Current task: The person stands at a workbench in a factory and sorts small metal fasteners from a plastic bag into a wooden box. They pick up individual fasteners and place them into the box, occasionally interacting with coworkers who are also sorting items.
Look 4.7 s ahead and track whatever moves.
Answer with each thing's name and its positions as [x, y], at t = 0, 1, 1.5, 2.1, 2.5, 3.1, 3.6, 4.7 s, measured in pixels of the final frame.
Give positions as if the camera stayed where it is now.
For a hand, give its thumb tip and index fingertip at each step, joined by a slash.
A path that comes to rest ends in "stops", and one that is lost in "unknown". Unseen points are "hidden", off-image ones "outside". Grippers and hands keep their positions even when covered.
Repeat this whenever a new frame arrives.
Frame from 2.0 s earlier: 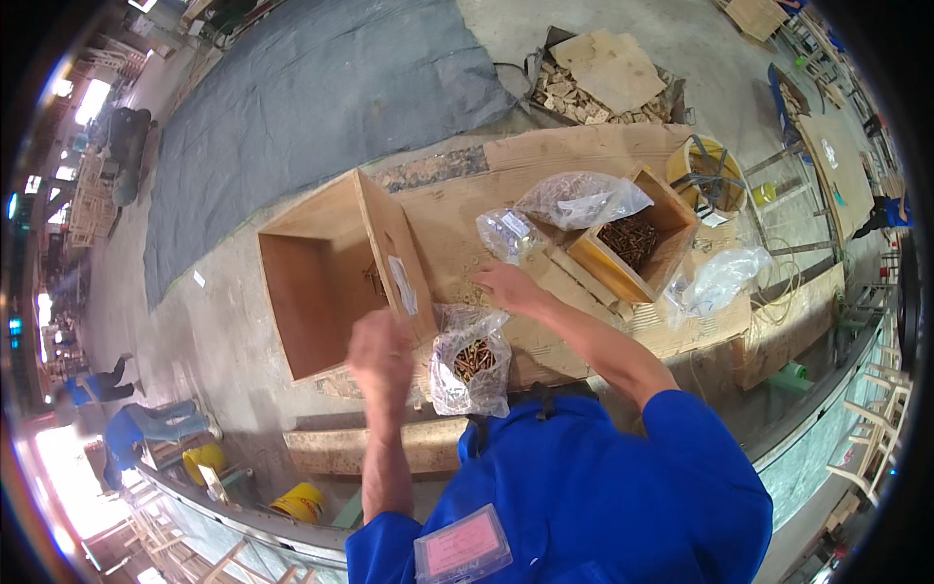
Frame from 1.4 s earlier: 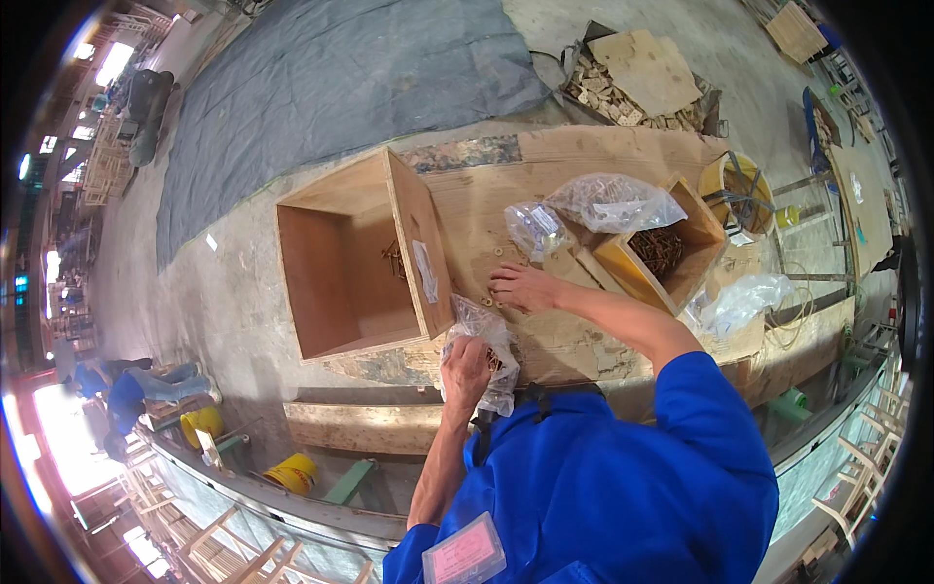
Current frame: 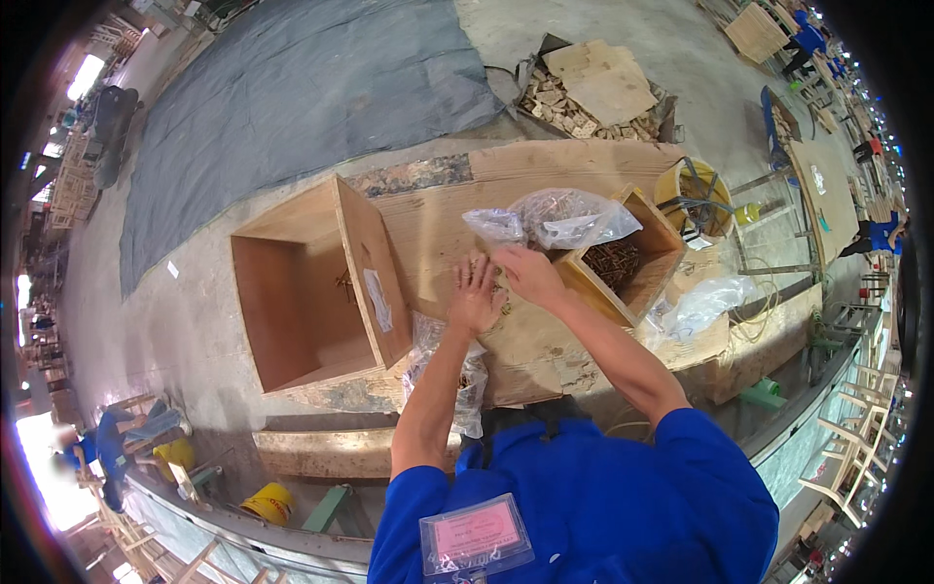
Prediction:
handful of brass washers: hidden hidden [513, 316] [470, 386] [489, 355] [514, 314] [513, 324] [483, 378]
brass bolt: hidden hidden hidden [454, 393] [454, 378] [453, 356] [502, 339] [454, 391]
left hand: [500, 287]/[486, 258] [498, 292]/[501, 261] [465, 375]/[464, 364] [446, 396]/[450, 386] [443, 377]/[444, 367] [460, 364]/[454, 346] [507, 341]/[505, 329] [469, 386]/[465, 377]
right hand: [509, 275]/[493, 258] [525, 329]/[523, 311] [517, 328]/[521, 321] [475, 388]/[471, 380] [505, 322]/[494, 295] [504, 305]/[499, 304] [519, 312]/[510, 312] [475, 391]/[476, 385]

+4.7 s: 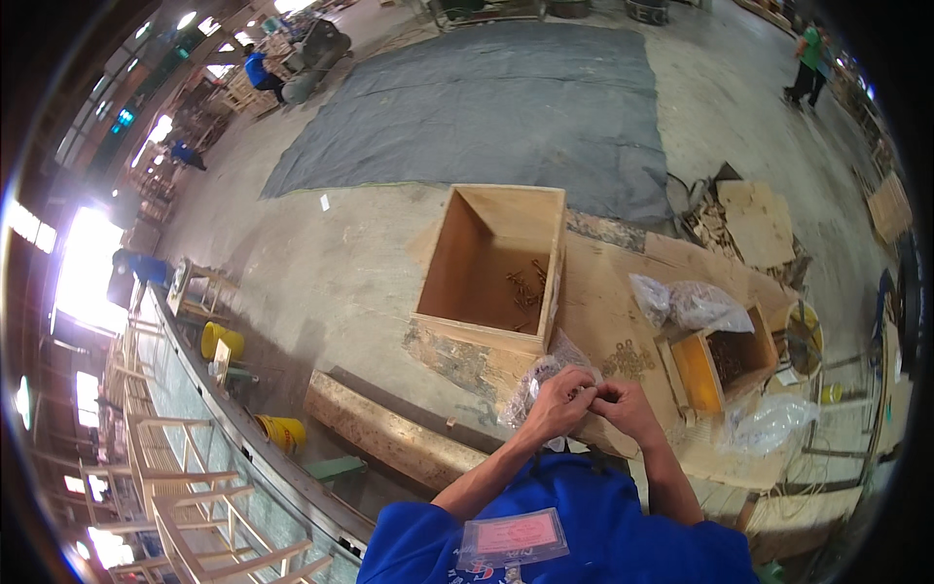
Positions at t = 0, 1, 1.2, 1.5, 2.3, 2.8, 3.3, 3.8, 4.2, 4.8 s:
handful of brass washers: [600, 396] [647, 410] [641, 401] [626, 383] [628, 379] [635, 391] [627, 392] [615, 381] [609, 398] [618, 398]
brass bolt: hidden hidden hidden hidden [577, 374] [623, 388] [613, 389] [594, 375] [522, 266] hidden
left hand: [592, 391]/[591, 384] [605, 366]/[603, 360] [610, 365]/[611, 358] [565, 386]/[563, 385] [582, 377]/[583, 362] [623, 392]/[624, 389] [616, 391]/[620, 384] [599, 373]/[602, 366] [525, 264]/[530, 257] [563, 393]/[560, 392]
right hand: [589, 402]/[591, 400] [655, 404]/[651, 396] [651, 398]/[647, 393] [618, 385]/[621, 379] [630, 372]/[628, 369] [639, 387]/[638, 381] [627, 389]/[627, 383] [601, 384]/[602, 370] [619, 386]/[609, 378] [628, 388]/[619, 383]

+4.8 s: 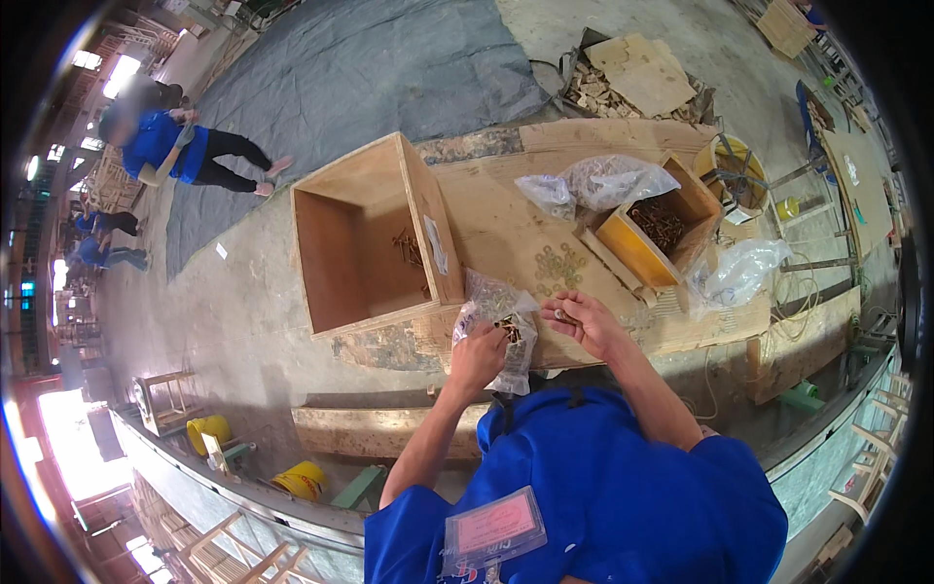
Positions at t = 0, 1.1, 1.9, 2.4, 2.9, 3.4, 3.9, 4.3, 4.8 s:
handful of brass washers: [560, 314] [541, 333] [530, 330] [563, 327] [549, 323] [548, 331] [545, 327] [551, 323] [561, 322]
brass bolt: hidden [526, 317] [494, 312] hidden hidden hidden hidden hidden hidden
left hand: [499, 335]/[496, 335] [528, 317]/[529, 314] [483, 314]/[494, 301] [377, 242]/[368, 231] [506, 343]/[503, 342] [503, 339]/[501, 336] [514, 330]/[511, 330] [513, 339]/[511, 336] [502, 331]/[499, 330]
right hand: [565, 300]/[555, 297] [540, 320]/[528, 318] [535, 318]/[524, 320] [564, 306]/[553, 309] [548, 305]/[539, 307] [549, 312]/[541, 315] [548, 313]/[540, 315] [555, 310]/[546, 309] [563, 302]/[552, 307]

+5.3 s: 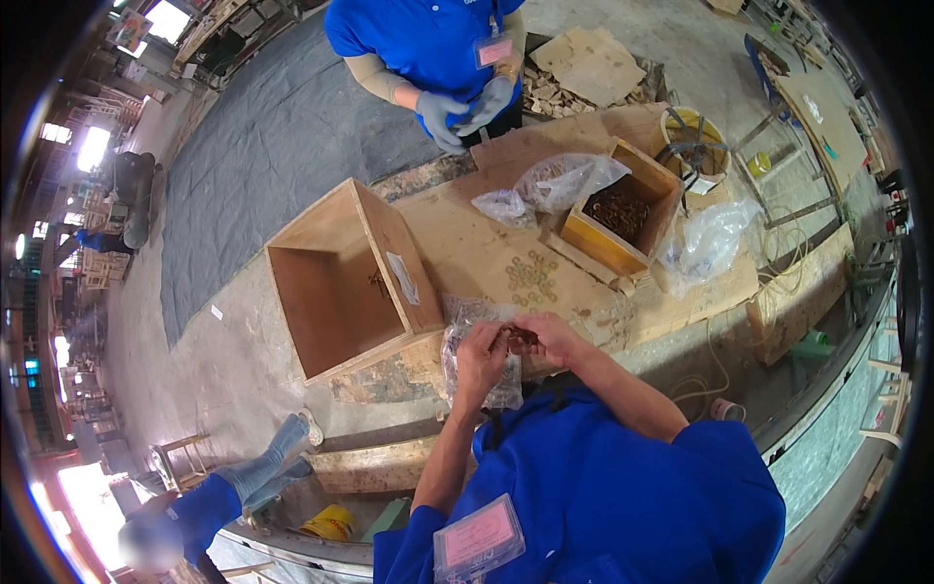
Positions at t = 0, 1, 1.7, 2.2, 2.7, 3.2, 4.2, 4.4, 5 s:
handful of brass washers: [524, 337] [530, 331] [537, 342] [505, 336] [543, 325] [558, 329] [523, 339] [512, 347] [526, 331]
brass bolt: [505, 331] [509, 326] [514, 335] [488, 345] [363, 280] hidden hidden hidden hidden
brass bolt: hidden hidden hidden hidden hidden hidden [476, 330] [496, 342] [513, 334]
left hand: [506, 332]/[505, 324] [511, 324]/[512, 314] [519, 334]/[516, 321] [498, 347]/[493, 333] [367, 285]/[370, 275] [470, 352]/[469, 352] [482, 341]/[484, 345] [492, 331]/[495, 335] [518, 322]/[506, 302]
right hand: [518, 315]/[509, 325] [527, 303]/[514, 315] [531, 316]/[518, 329] [508, 329]/[506, 339] [539, 306]/[526, 300] [559, 311]/[550, 309] [524, 329]/[516, 327] [510, 335]/[504, 333] [521, 324]/[514, 323]

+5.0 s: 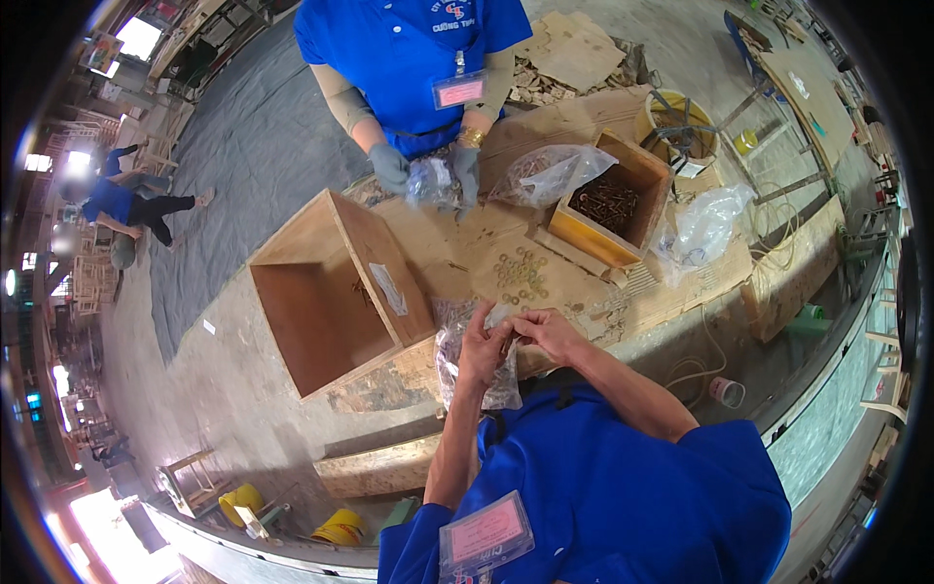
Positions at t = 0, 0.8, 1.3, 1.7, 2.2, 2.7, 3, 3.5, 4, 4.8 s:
brass bolt: [505, 336] [480, 342] [357, 297] hidden hidden hidden hidden hidden hidden hidden
few brass washers: hidden hidden hidden hidden [495, 293] [615, 317] [601, 317] [557, 313] [553, 312] [514, 321]
brass bolt: hidden hidden hidden hidden hidden hidden hidden [550, 308] [544, 308] [498, 320]
left hand: [509, 323]/[495, 303] [478, 331]/[487, 335] [360, 297]/[358, 290] [365, 288]/[360, 274] [477, 317]/[476, 299] [568, 334]/[568, 325] [540, 286]/[538, 279] [548, 321]/[541, 323] [544, 316]/[539, 312] [495, 320]/[491, 317]
right hand: [512, 324]/[505, 324] [484, 348]/[471, 324] [475, 284]/[482, 274] [473, 270]/[476, 264] [495, 295]/[501, 297] [620, 302]/[616, 294] [608, 305]/[601, 296] [560, 303]/[550, 295] [556, 301]/[546, 292] [503, 328]/[503, 319]

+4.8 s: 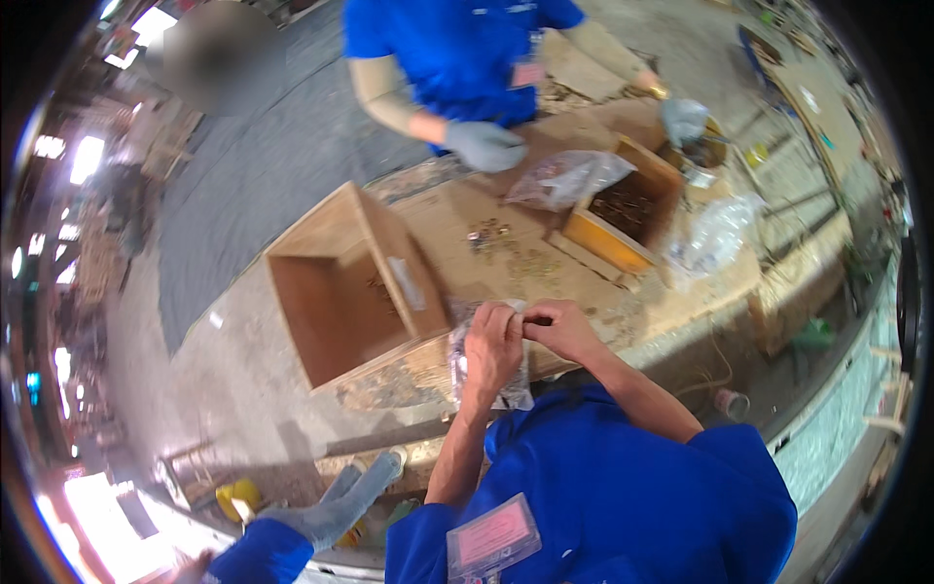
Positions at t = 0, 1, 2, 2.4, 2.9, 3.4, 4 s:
few brass washers: [531, 321] [534, 320] [548, 278] [554, 262] [556, 311] [553, 320] [545, 335]
brass bolt: hidden hidden [485, 357] [496, 341] [540, 297] [543, 313] [374, 314]
left hand: [513, 318]/[510, 315] [502, 350]/[499, 349] [485, 364]/[484, 348] [497, 343]/[500, 335] [546, 297]/[549, 291] [543, 316]/[545, 301] [373, 322]/[373, 306]
right hand: [520, 327]/[520, 318] [539, 313]/[529, 305] [520, 285]/[512, 268] [552, 256]/[545, 254] [559, 292]/[550, 296] [557, 300]/[544, 309] [547, 323]/[533, 321]

